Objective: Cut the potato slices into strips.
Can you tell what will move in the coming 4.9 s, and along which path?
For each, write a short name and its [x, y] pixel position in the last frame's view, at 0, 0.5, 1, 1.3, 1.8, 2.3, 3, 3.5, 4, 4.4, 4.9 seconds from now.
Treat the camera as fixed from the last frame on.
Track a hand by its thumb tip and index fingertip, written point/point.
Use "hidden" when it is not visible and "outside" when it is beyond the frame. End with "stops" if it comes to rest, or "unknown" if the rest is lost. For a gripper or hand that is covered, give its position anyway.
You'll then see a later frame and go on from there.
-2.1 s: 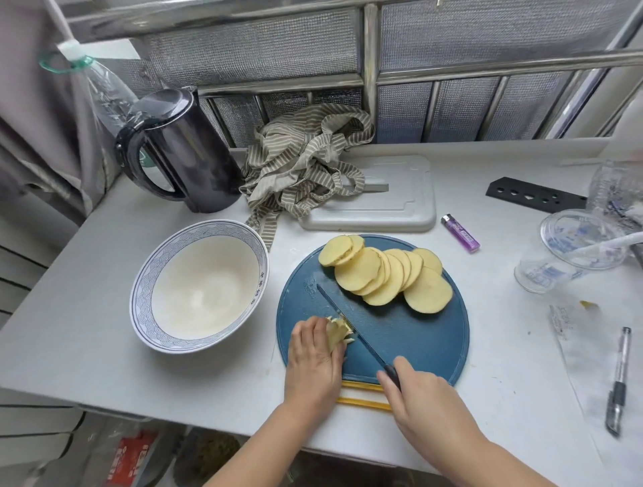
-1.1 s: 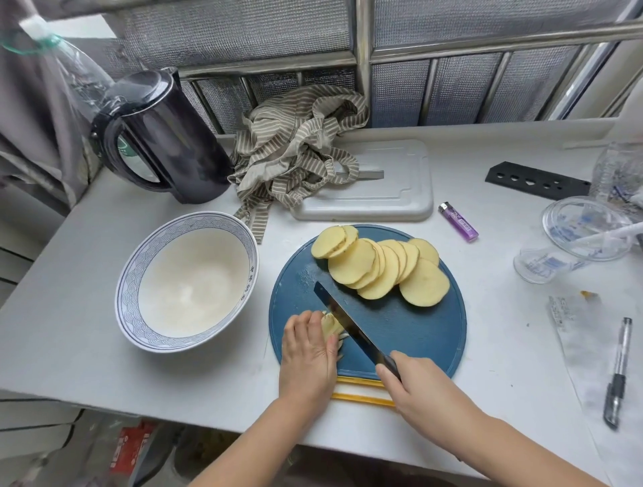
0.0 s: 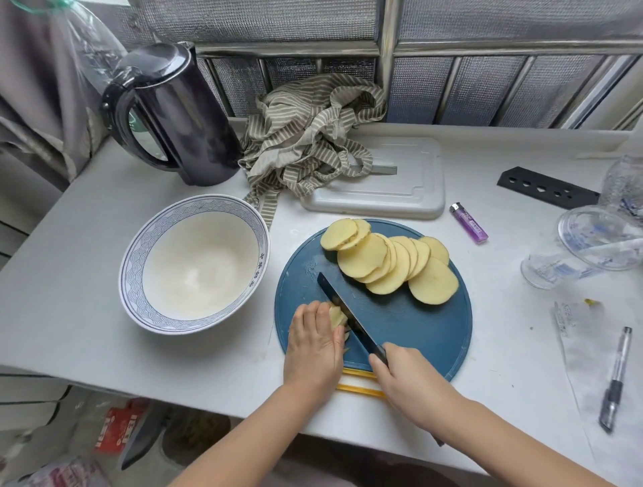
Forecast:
black kitchen knife: [355, 321] [359, 316] [353, 322] [355, 324] [355, 329] [346, 323] [358, 322] [352, 323] [346, 331] stops
right hand: [368, 350]/[383, 372] [368, 344]/[382, 369] [369, 353]/[386, 376] [371, 356]/[387, 380] [368, 359]/[381, 383] [360, 355]/[373, 369] [369, 351]/[385, 378] [367, 353]/[385, 368] [360, 364]/[375, 378] stops

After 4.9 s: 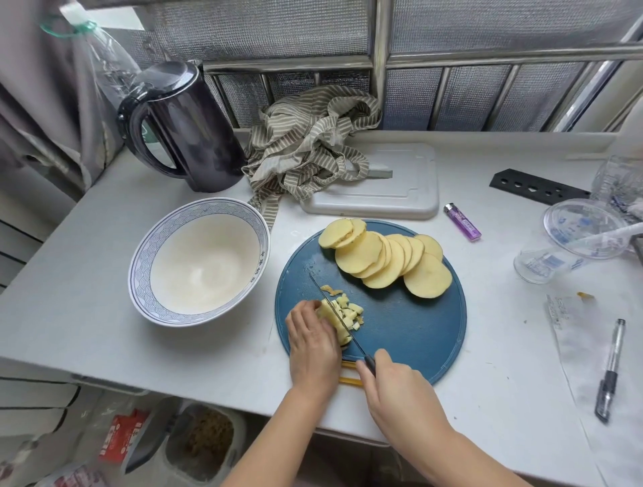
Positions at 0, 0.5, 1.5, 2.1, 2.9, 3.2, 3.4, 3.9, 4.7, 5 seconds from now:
right hand: [355, 356]/[373, 369] [367, 354]/[382, 370] [355, 359]/[365, 366] [353, 359]/[362, 363] [361, 352]/[370, 378] [362, 353]/[373, 381] [362, 350]/[370, 375] [356, 353]/[365, 373] [353, 341]/[365, 359] [351, 344]/[363, 362]

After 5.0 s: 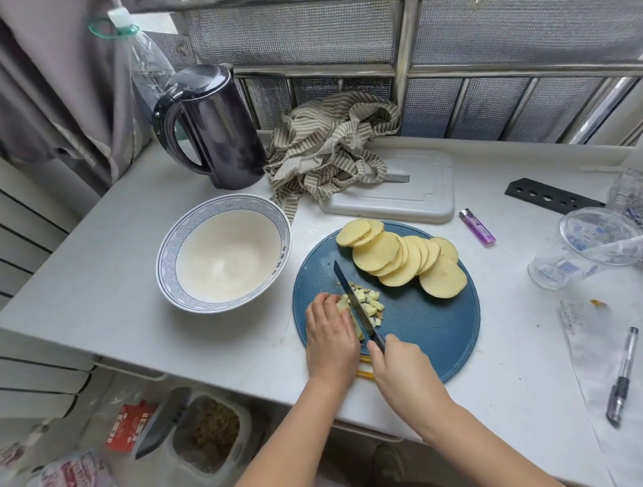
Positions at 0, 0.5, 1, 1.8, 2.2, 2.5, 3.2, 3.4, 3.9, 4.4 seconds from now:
black kitchen knife: [360, 309] [362, 311] [373, 308] [357, 324] [361, 324] [360, 321] [350, 309] [363, 309] [360, 320] [375, 317]
right hand: [368, 337]/[379, 356] [375, 337]/[388, 361] [381, 339]/[394, 367] [364, 360]/[373, 366] [372, 355]/[377, 370] [372, 350]/[379, 369] [363, 338]/[369, 354] [369, 338]/[379, 362] [374, 350]/[384, 369] [385, 347]/[397, 373]

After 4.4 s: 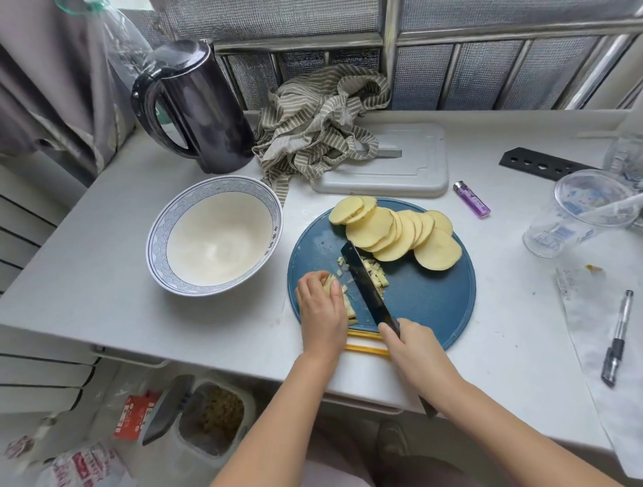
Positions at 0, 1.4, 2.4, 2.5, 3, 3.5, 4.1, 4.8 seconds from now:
black kitchen knife: [370, 291] [341, 279] [344, 281] [342, 282] [337, 281] [346, 270] [345, 274] [335, 290]
bunch of potato strips: [339, 297] [332, 290] [332, 288] [331, 288] [328, 284] [329, 288] [334, 297] [330, 297]
left hand: [335, 280]/[328, 275] [325, 279]/[315, 282] [327, 283]/[325, 287] [327, 285]/[325, 286] [326, 285]/[326, 286] [324, 283]/[323, 289] [325, 280]/[322, 280] [319, 286]/[318, 288]
right hand: [381, 321]/[393, 345] [359, 301]/[375, 328] [362, 297]/[383, 330] [362, 299]/[380, 331] [354, 305]/[368, 335] [364, 285]/[375, 320] [366, 292]/[383, 330] [348, 319]/[362, 342]

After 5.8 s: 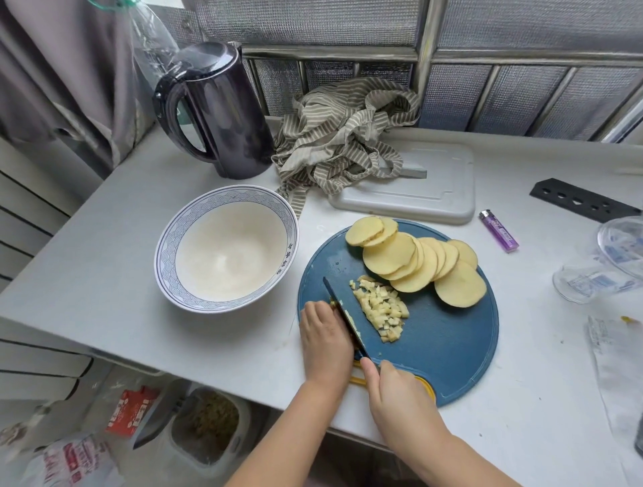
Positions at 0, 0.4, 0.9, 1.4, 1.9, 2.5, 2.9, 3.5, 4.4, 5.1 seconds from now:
black kitchen knife: [347, 320] [343, 309] [362, 298] [363, 298] [347, 297] [345, 301] [335, 313] [336, 313] [337, 313] [345, 300]
left hand: [328, 314]/[333, 316] [332, 311]/[334, 316] [333, 308]/[335, 316] [366, 345]/[335, 303] [354, 339]/[332, 304] [347, 343]/[322, 306] [335, 326]/[318, 313] [331, 326]/[324, 321] [332, 324]/[328, 323] [336, 326]/[328, 327]
right hand: [363, 355]/[373, 379] [358, 337]/[373, 372] [384, 315]/[393, 357] [380, 319]/[374, 349] [364, 311]/[369, 353] [367, 325]/[378, 365] [353, 346]/[367, 368] [352, 346]/[367, 369] [358, 342]/[371, 367] [367, 314]/[373, 341]

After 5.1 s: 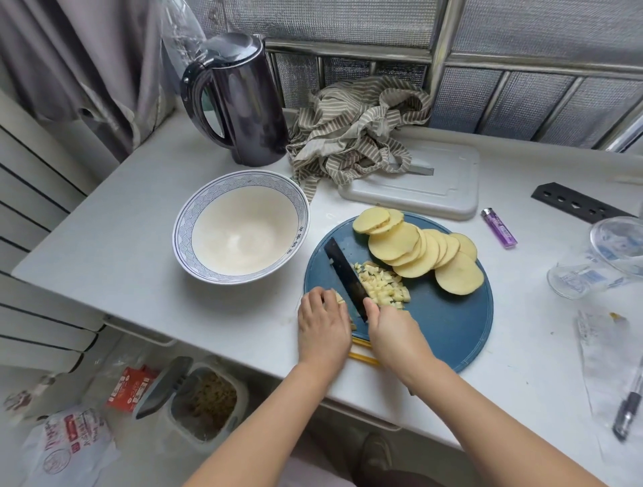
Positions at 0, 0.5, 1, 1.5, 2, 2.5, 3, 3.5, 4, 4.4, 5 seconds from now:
black kitchen knife: [350, 281] [359, 279] [358, 278] [343, 287] [343, 291] [341, 292] [337, 293] [337, 295] [336, 286] [361, 284] [329, 298]
bunch of potato strips: [340, 302] [336, 307] [333, 303] [331, 305] [330, 305] [331, 306] [330, 306] [330, 309] [330, 307] [329, 306] [323, 310]
left hand: [340, 305]/[331, 307] [352, 318]/[332, 289] [348, 314]/[327, 292] [340, 318]/[324, 292] [341, 313]/[328, 295] [341, 313]/[329, 301] [339, 313]/[328, 303] [338, 313]/[327, 304] [338, 316]/[329, 304] [341, 313]/[332, 295] [330, 319]/[318, 304]
right hand: [370, 294]/[374, 322] [379, 292]/[379, 323] [379, 291]/[382, 326] [365, 306]/[379, 342] [365, 310]/[382, 344] [363, 309]/[376, 344] [355, 314]/[365, 343] [353, 320]/[365, 340] [354, 309]/[364, 333] [379, 304]/[389, 342] [348, 323]/[359, 354]

